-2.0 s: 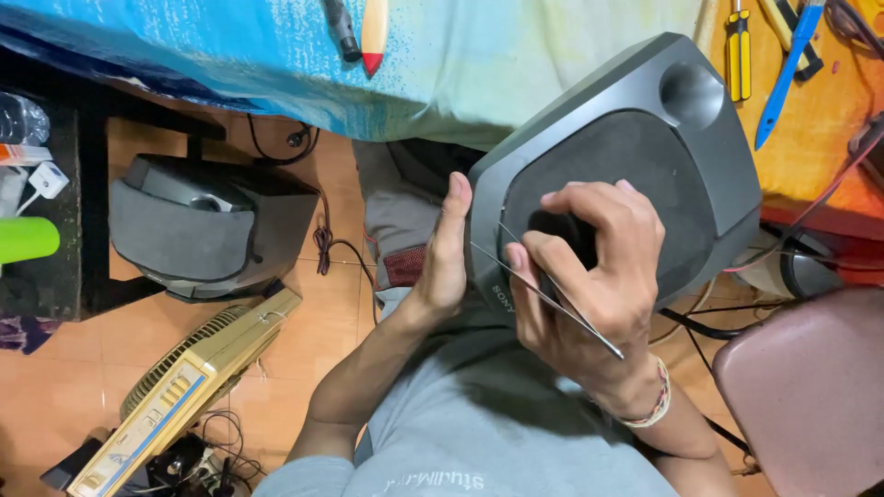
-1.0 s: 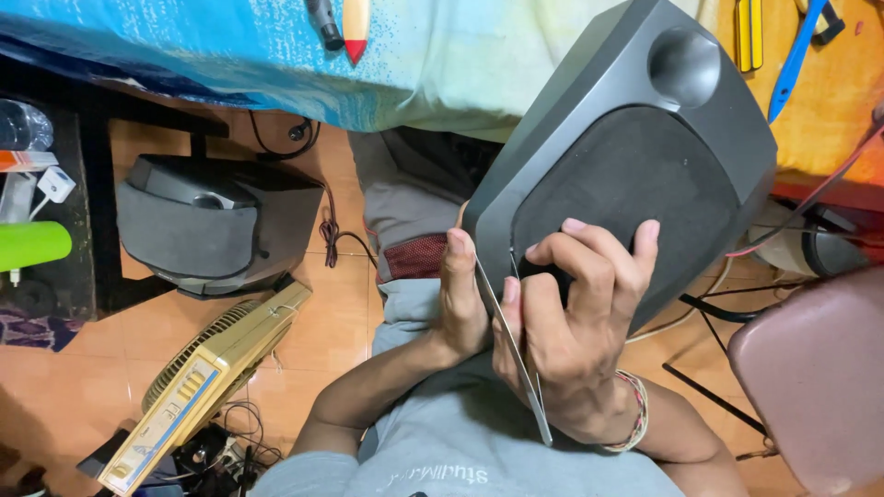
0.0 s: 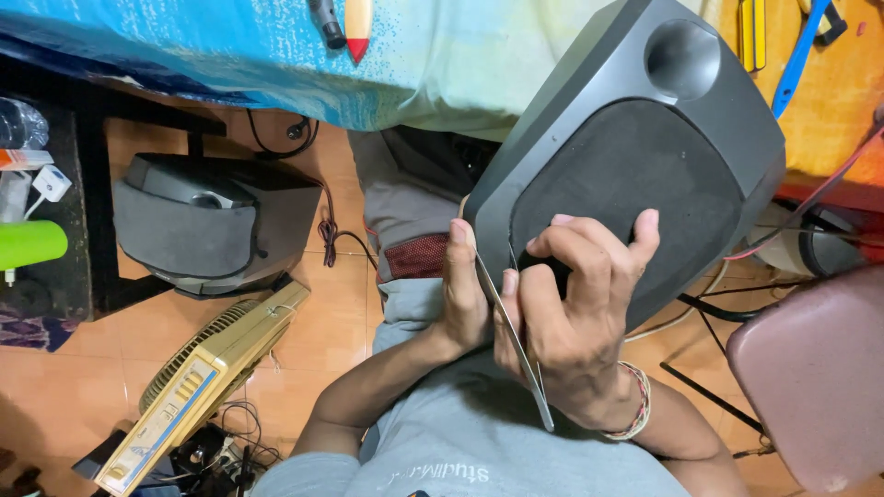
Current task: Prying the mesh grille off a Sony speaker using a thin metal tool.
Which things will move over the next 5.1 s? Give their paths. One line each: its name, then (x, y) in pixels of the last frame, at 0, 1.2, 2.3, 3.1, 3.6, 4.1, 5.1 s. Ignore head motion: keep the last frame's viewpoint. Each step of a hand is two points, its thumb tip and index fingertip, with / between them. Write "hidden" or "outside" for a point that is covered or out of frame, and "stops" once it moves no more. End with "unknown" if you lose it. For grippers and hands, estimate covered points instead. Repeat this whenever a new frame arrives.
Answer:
grey Sony speaker with black mesh grille: (628, 162) (633, 164) (633, 165) (638, 171) stops
long metal tweezers: (519, 340) (540, 340) (539, 326) (587, 330) (545, 332) (547, 330) (583, 314)
left hand: (449, 223)/(515, 207) (455, 224)/(505, 198) (454, 220)/(508, 195) (464, 230)/(513, 195) (469, 230)/(517, 212) (467, 238)/(506, 193) (473, 226)/(520, 195)
right hand: (523, 275)/(535, 299) (539, 280)/(549, 299) (536, 263)/(557, 286) (590, 273)/(584, 282) (538, 265)/(562, 299) (537, 267)/(556, 287) (570, 255)/(558, 260)

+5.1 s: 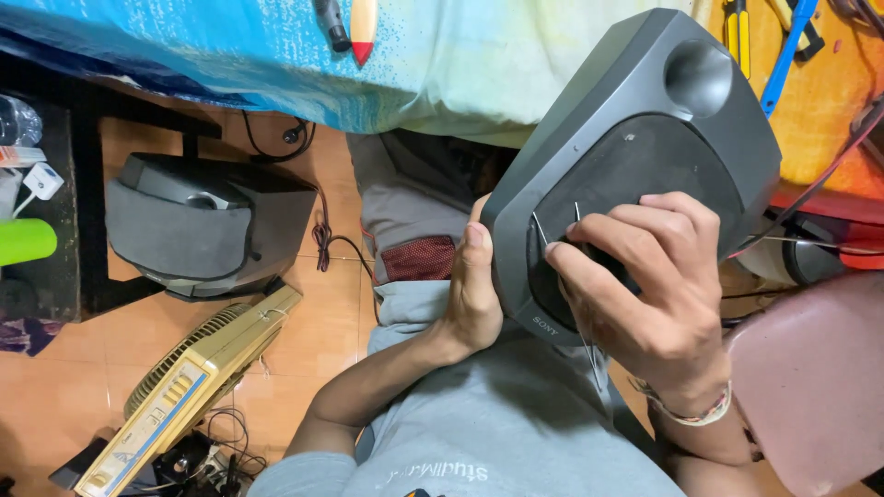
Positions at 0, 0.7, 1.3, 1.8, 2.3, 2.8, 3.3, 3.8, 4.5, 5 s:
grey Sony speaker with black mesh grille: (635, 174) (643, 184) (631, 187) (604, 145) (601, 146) (621, 152) (621, 167) (619, 171) (618, 184) (617, 185)
long metal tweezers: (579, 306) (590, 336) (629, 365) (628, 274) (615, 265) (615, 279) (662, 265) (684, 243) (646, 100) (633, 90)
left hand: (472, 225)/(517, 196) (483, 228)/(529, 199) (478, 237)/(514, 193) (425, 157)/(437, 140) (457, 138)/(477, 110) (488, 191)/(509, 138) (498, 209)/(513, 150) (493, 198)/(513, 146) (493, 184)/(523, 152) (492, 185)/(520, 153)
right hand: (567, 250)/(555, 255) (566, 282)/(559, 281) (590, 268)/(588, 288) (567, 219)/(569, 233) (547, 221)/(575, 212) (552, 218)/(564, 223) (557, 213)/(591, 206) (559, 222)/(594, 207) (568, 154)/(568, 173) (552, 141)/(577, 169)

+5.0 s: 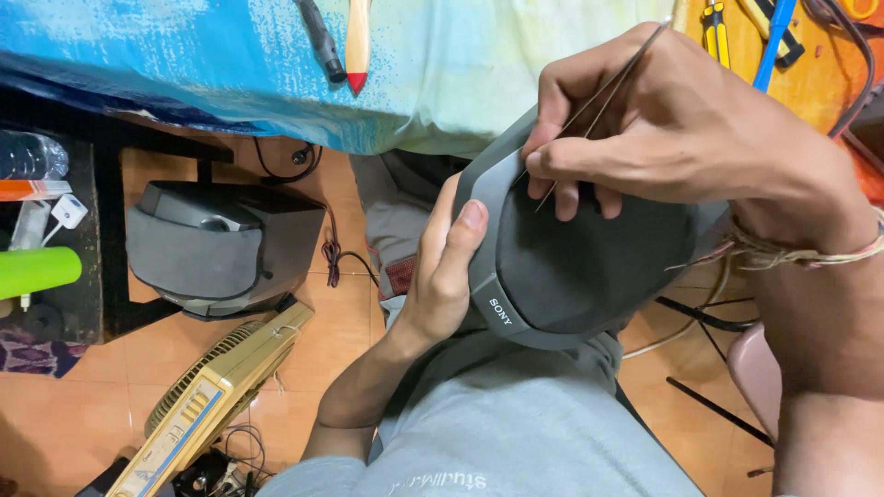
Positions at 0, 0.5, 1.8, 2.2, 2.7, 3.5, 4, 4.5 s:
long metal tweezers: (597, 110) (633, 115) (625, 136) (610, 137) (630, 131) (611, 133) (644, 262) (681, 287)
left hand: (474, 203)/(503, 170) (476, 209)/(501, 169) (486, 213)/(506, 174) (488, 201)/(511, 173) (489, 205)/(512, 172) (481, 199)/(511, 181) (472, 192)/(508, 169) (467, 185)/(508, 168)
right hand: (526, 159)/(550, 185) (547, 163)/(566, 178) (535, 180)/(556, 200) (518, 190)/(539, 220) (539, 185)/(569, 201) (530, 182)/(550, 204) (597, 224)/(541, 180) (644, 257)/(607, 235)

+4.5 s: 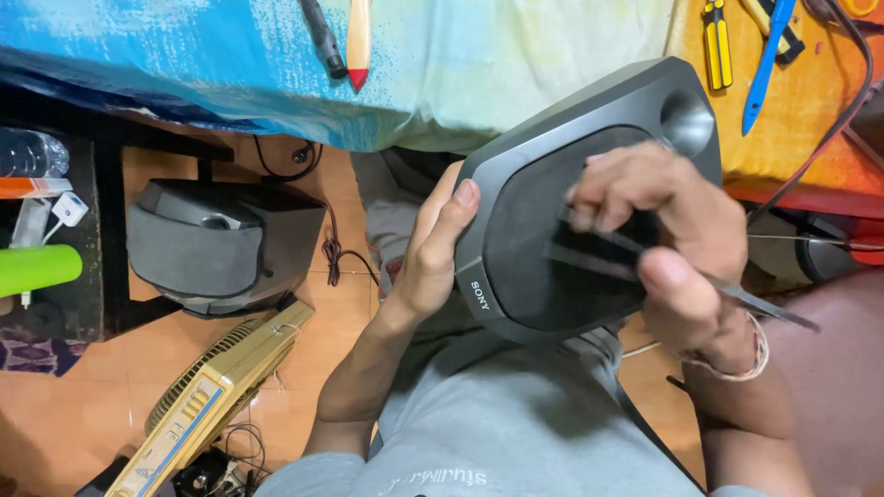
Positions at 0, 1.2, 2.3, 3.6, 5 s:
long metal tweezers: (684, 280) (641, 143) (600, 158) (643, 160) (695, 194)
right hand: (646, 250)/(609, 230) (577, 166)/(598, 154) (519, 180)/(529, 167) (540, 189)/(563, 178) (571, 191)/(607, 180)

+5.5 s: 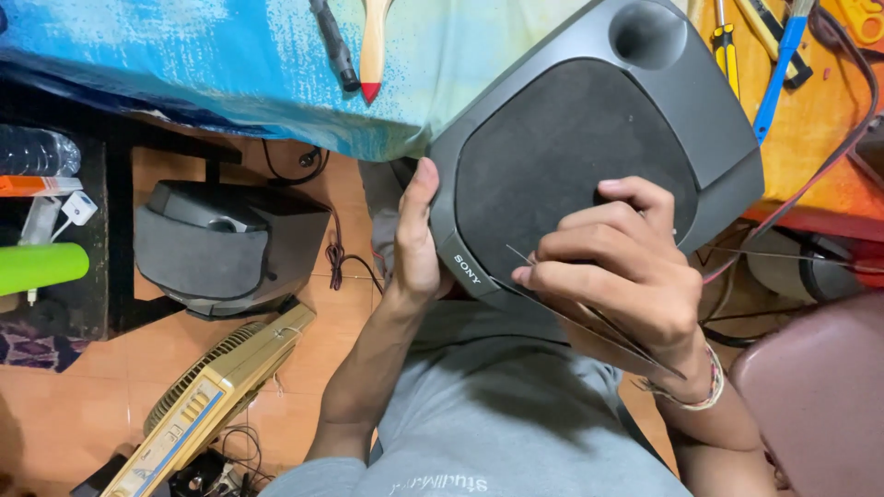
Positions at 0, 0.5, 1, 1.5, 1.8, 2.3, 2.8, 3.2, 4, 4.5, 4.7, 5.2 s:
grey Sony speaker with black mesh grille: (591, 152) (527, 112) (531, 118) (536, 120) (533, 108) (532, 93) (533, 90) (533, 92) (526, 83) (530, 90) (540, 105) (544, 116)
long metal tweezers: (597, 323) (528, 314) (510, 318) (524, 311) (482, 310) (440, 272) (449, 269) (459, 274) (484, 247) (517, 278) stops
left hand: (422, 160)/(482, 147) (363, 157)/(422, 120) (379, 173)/(421, 145) (400, 173)/(437, 159) (389, 153)/(378, 146) (358, 136)/(371, 135) (435, 231)/(351, 157) (497, 276)/(440, 119) (423, 205)/(387, 158) (426, 191)/(429, 158) (453, 227)/(444, 181) (457, 234)/(445, 178)
right hand: (517, 263)/(537, 286) (482, 262)/(484, 265) (468, 271)/(470, 269) (490, 276)/(486, 279) (439, 272)/(448, 271) (414, 233)/(412, 228) (424, 235)/(407, 218) (425, 233)/(402, 227) (443, 218)/(434, 204) (483, 231)/(462, 201) (481, 245)/(499, 257) (487, 239)/(498, 259)

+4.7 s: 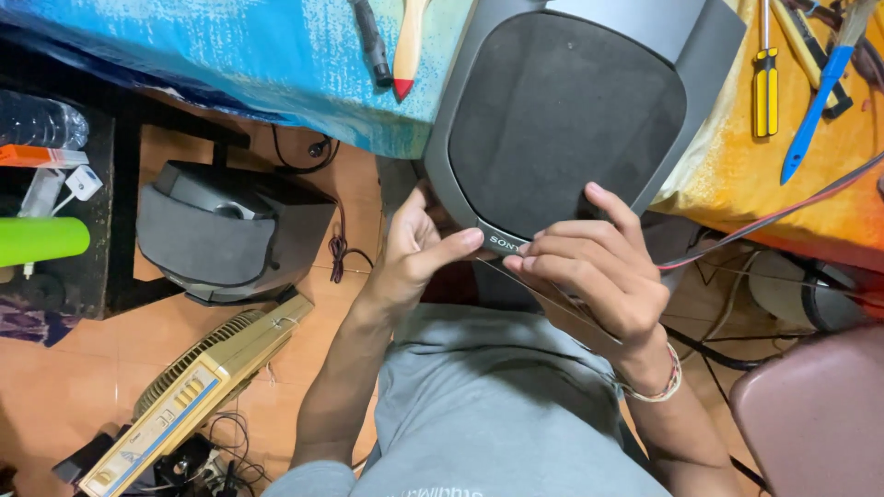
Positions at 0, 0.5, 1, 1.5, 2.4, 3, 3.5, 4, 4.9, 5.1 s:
grey Sony speaker with black mesh grille: (577, 116) (579, 127) (577, 129) (581, 131) (590, 131) (601, 144) (605, 159) (602, 162) (599, 169) (603, 171)
long metal tweezers: (552, 294) (548, 293) (552, 281) (575, 287) (626, 309) (584, 308) (530, 318) (507, 319) (519, 332) (523, 337)
left hand: (478, 234)/(470, 185) (480, 241)/(469, 182) (474, 235)/(467, 179) (473, 230)/(466, 178) (475, 214)/(470, 176) (518, 267)/(485, 223) (519, 278)/(493, 223) (511, 288)/(487, 239) (519, 303)/(502, 250) (526, 298)/(510, 238)
right hand: (511, 256)/(528, 269) (516, 250)/(525, 271) (507, 234)/(522, 253) (532, 245)/(544, 254) (577, 278)/(571, 280) (550, 274)/(549, 259) (513, 300)/(529, 296) (511, 285)/(511, 294) (517, 305)/(520, 308) (520, 309)/(526, 310)

